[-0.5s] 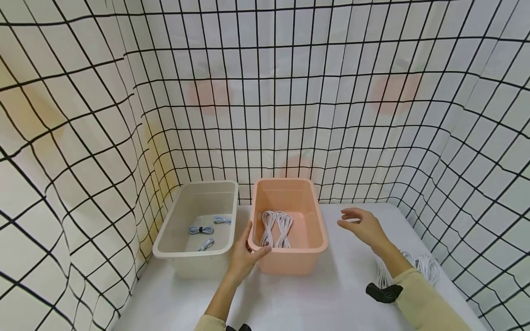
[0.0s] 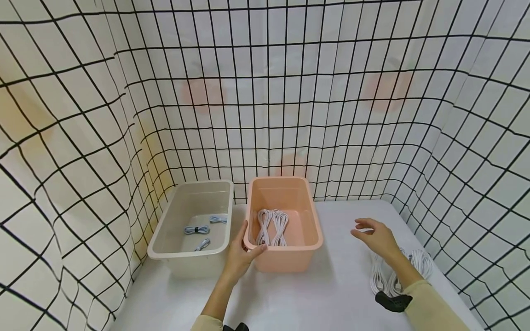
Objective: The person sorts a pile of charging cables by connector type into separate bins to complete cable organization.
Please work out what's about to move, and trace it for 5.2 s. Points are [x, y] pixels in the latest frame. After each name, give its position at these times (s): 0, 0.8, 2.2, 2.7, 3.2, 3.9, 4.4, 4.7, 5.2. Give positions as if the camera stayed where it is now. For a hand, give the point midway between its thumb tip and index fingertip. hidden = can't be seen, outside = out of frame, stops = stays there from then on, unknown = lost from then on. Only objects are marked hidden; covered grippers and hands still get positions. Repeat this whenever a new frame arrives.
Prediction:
coiled white charging cable: [378, 272] [378, 272] [372, 244] [369, 239] [362, 229] [343, 214] [322, 206] [311, 201] [295, 229]
right hand: [356, 225] [380, 260] [375, 244] [370, 236] [363, 224] [344, 209] [321, 202] [312, 195] [313, 194]

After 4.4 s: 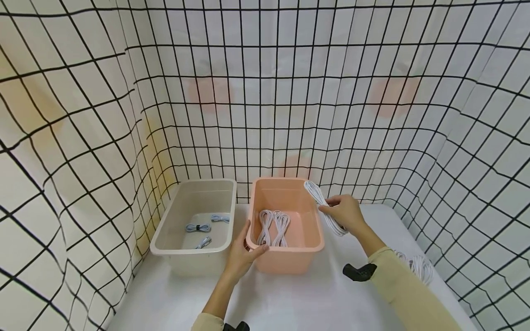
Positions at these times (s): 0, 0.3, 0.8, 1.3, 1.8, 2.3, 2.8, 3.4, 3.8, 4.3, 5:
coiled white charging cable: [325, 208] [315, 202] [298, 230] stops
right hand: [325, 204] [315, 197] [317, 196] [318, 201] [329, 203] [341, 208] [358, 215] [388, 232] [418, 256] [428, 281] [425, 283]

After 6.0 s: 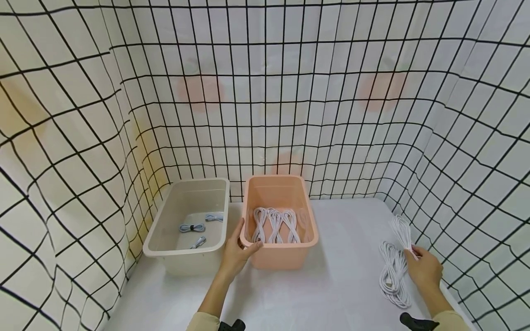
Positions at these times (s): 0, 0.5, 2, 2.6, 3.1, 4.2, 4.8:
coiled white charging cable: [408, 245] [395, 236] [358, 213] [329, 201] [298, 193] [263, 222] [263, 222]
right hand: [413, 248] [399, 238] [364, 215] [336, 203] [304, 192] [294, 199] [307, 198]

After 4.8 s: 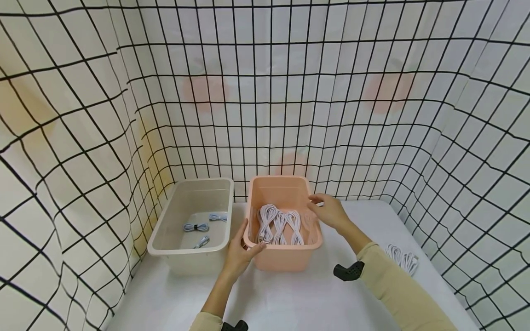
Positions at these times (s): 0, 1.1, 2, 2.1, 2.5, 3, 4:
coiled white charging cable: [394, 257] [394, 257] [394, 257] [394, 257] [396, 269] [391, 265] [364, 231]
right hand: [312, 200] [355, 219] [400, 262] [396, 268] [395, 273] [395, 269] [370, 232]

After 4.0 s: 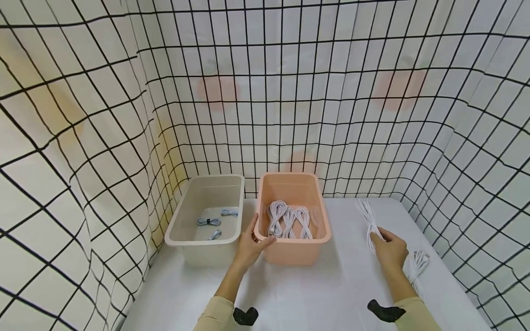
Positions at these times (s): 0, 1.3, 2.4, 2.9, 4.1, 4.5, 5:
coiled white charging cable: [371, 226] [336, 200] [301, 223] stops
right hand: [378, 229] [344, 204] [316, 195] [317, 200] [351, 208] [369, 219] [390, 241]

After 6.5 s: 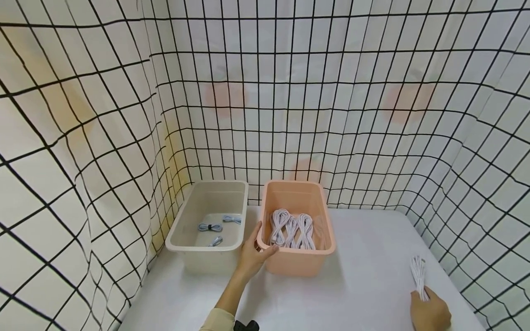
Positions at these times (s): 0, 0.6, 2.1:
coiled white charging cable: [421, 286] [402, 257] hidden
right hand: [422, 290] [404, 259] unknown

